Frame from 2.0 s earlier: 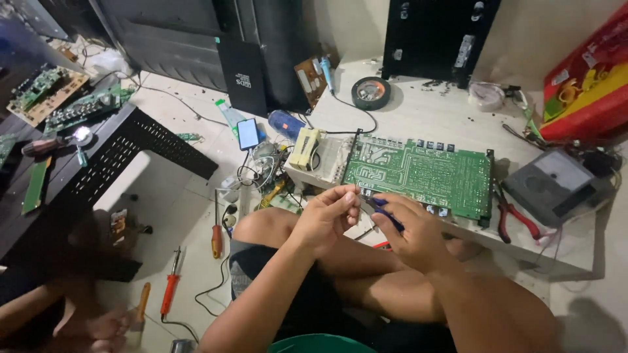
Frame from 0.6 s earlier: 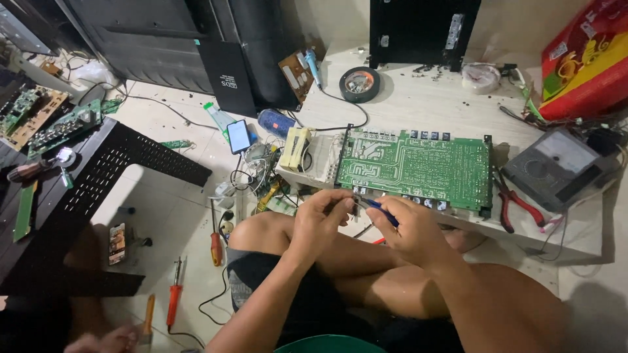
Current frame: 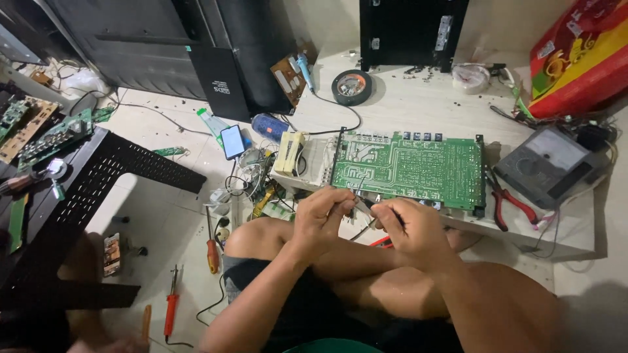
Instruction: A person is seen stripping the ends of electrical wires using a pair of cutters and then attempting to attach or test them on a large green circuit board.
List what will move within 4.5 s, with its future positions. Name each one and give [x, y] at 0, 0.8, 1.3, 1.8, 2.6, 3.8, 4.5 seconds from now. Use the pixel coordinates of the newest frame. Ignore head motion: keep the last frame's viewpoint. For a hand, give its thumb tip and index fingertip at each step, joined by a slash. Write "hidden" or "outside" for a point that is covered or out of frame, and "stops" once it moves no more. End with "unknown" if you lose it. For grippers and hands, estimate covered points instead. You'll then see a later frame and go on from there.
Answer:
blue-handled wire cutters: [373, 211] [412, 188] [385, 208] [386, 213] [387, 216] [374, 203] [373, 205]
short thin wire: [355, 199] [365, 195] [366, 198] [368, 200] [368, 201] [358, 197] [360, 202]
left hand: [353, 199]/[356, 201] [354, 209]/[359, 204] [353, 208]/[358, 204] [359, 210]/[361, 207] [360, 215]/[362, 206] [352, 203]/[354, 197] [355, 206]/[355, 202]
right hand: [375, 208]/[378, 224] [411, 195]/[411, 213] [377, 217]/[382, 224] [379, 215]/[389, 230] [382, 221]/[388, 224] [367, 207]/[380, 217] [365, 210]/[377, 219]

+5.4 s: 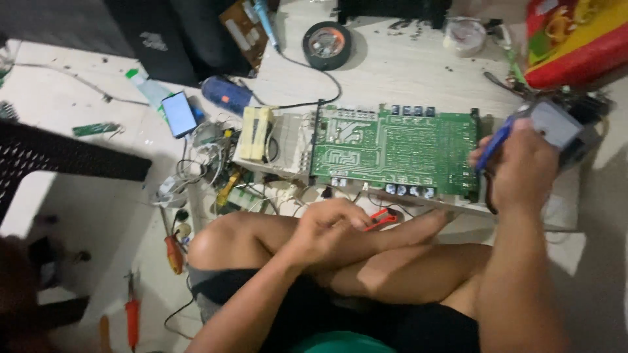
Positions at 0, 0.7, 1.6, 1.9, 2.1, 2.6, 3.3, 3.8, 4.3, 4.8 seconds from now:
blue-handled wire cutters: [499, 135] [371, 186] [368, 189] [369, 189] [368, 188] [368, 189] [441, 157] [376, 188] [377, 191] [469, 143]
short thin wire: hidden [347, 178] [348, 178] [349, 175] [349, 175] [349, 174] [350, 177] [351, 179] [354, 184] [357, 187]
left hand: [352, 223]/[359, 226] [342, 182]/[341, 176] [343, 185]/[347, 186] [343, 185]/[348, 185] [343, 187]/[348, 187] [343, 188]/[349, 188] [341, 192]/[350, 193] [343, 186]/[351, 181] [343, 190]/[352, 186] [345, 202]/[354, 204]
right hand: [524, 125]/[504, 131] [362, 191]/[375, 191] [359, 194]/[375, 198] [360, 194]/[377, 202] [361, 194]/[378, 202] [360, 195]/[379, 203] [453, 161]/[448, 184] [367, 193]/[382, 206] [367, 194]/[384, 208] [488, 139]/[477, 165]

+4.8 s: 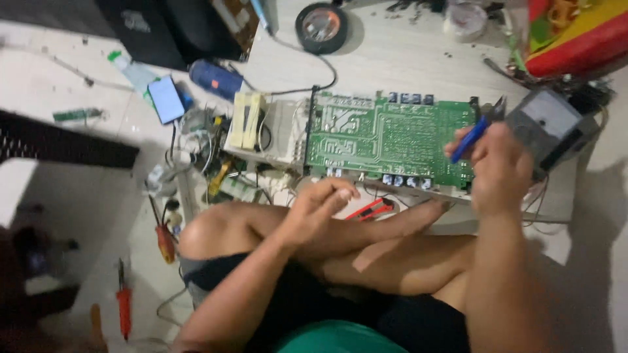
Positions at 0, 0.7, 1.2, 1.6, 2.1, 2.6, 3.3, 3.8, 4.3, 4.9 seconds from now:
blue-handled wire cutters: [476, 133] [382, 182] [376, 183] [410, 172] [400, 170] [373, 179] [373, 178] [372, 182] [504, 125] [374, 181]
left hand: [346, 196]/[355, 199] [357, 189]/[367, 189] [364, 199]/[365, 196] [364, 212]/[372, 216] [333, 175]/[340, 171] [337, 179]/[342, 172] [341, 183]/[346, 177] [344, 181]/[357, 180] [348, 198]/[358, 198] [344, 182]/[351, 178]
right hand: [496, 129]/[484, 156] [372, 189]/[377, 182] [382, 190]/[377, 184] [407, 175]/[397, 161] [392, 180]/[385, 182] [361, 187]/[373, 185] [365, 185]/[382, 192] [362, 187]/[378, 196] [528, 118]/[511, 151] [364, 190]/[380, 195]

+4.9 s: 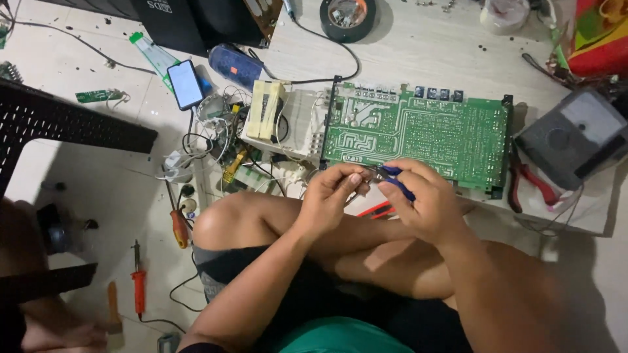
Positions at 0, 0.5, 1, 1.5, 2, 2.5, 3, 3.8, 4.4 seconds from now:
blue-handled wire cutters: [391, 177] [387, 178] [383, 179] [385, 182] [394, 180] [490, 145] [388, 175] [406, 169] [380, 177]
left hand: [358, 176]/[366, 172] [349, 170]/[363, 173] [353, 175]/[367, 176] [353, 180]/[365, 180] [358, 180]/[370, 184] [350, 176]/[363, 176] [351, 172]/[366, 175] [377, 196]/[376, 193] [349, 170]/[351, 165]
right hand: [379, 186]/[395, 192] [376, 185]/[390, 191] [373, 187]/[391, 195] [375, 184]/[396, 204] [386, 178]/[403, 202] [507, 148]/[479, 151] [378, 182]/[392, 186] [386, 179]/[388, 182] [370, 185]/[382, 184]

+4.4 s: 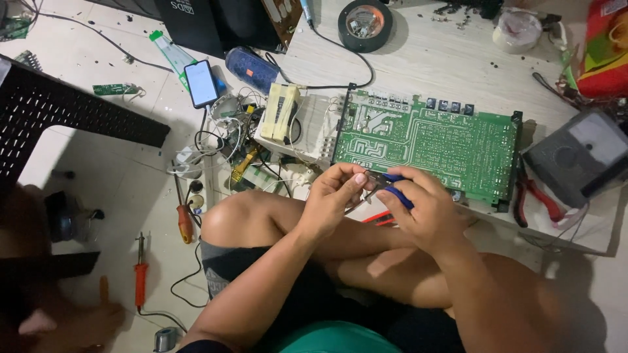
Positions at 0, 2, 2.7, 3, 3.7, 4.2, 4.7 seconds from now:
blue-handled wire cutters: [391, 185] hidden hidden hidden [409, 198] [410, 199] [413, 205]
short thin wire: [368, 176] hidden hidden hidden [385, 184] [388, 189] [391, 190]

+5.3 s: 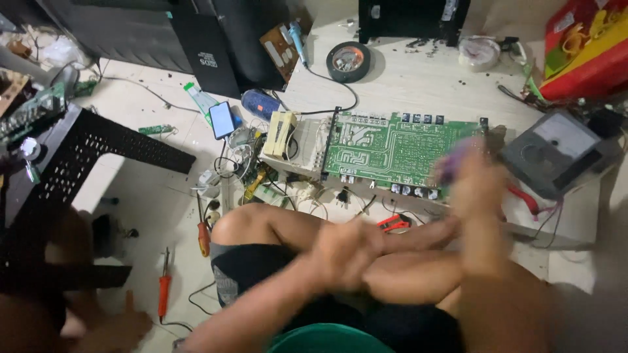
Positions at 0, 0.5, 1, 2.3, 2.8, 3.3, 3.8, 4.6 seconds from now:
blue-handled wire cutters: [457, 161] [403, 189] [389, 189] [437, 169] [439, 181] [436, 181] [421, 170] [378, 179]
short thin wire: [356, 188] [354, 191] [363, 204] [323, 143] [325, 149] [327, 150] [338, 157] [360, 175]
left hand: [374, 239]/[398, 227] [345, 199]/[353, 201] [359, 211]/[362, 213] [319, 150]/[317, 149] [323, 153]/[319, 152] [325, 154]/[323, 154] [335, 159]/[331, 156] [353, 178]/[358, 173]
right hand: [460, 149]/[442, 165] [375, 203]/[375, 194] [367, 208]/[365, 193] [419, 181]/[421, 178] [420, 195]/[421, 191] [418, 195]/[419, 190] [410, 180]/[403, 179] [369, 184]/[377, 183]

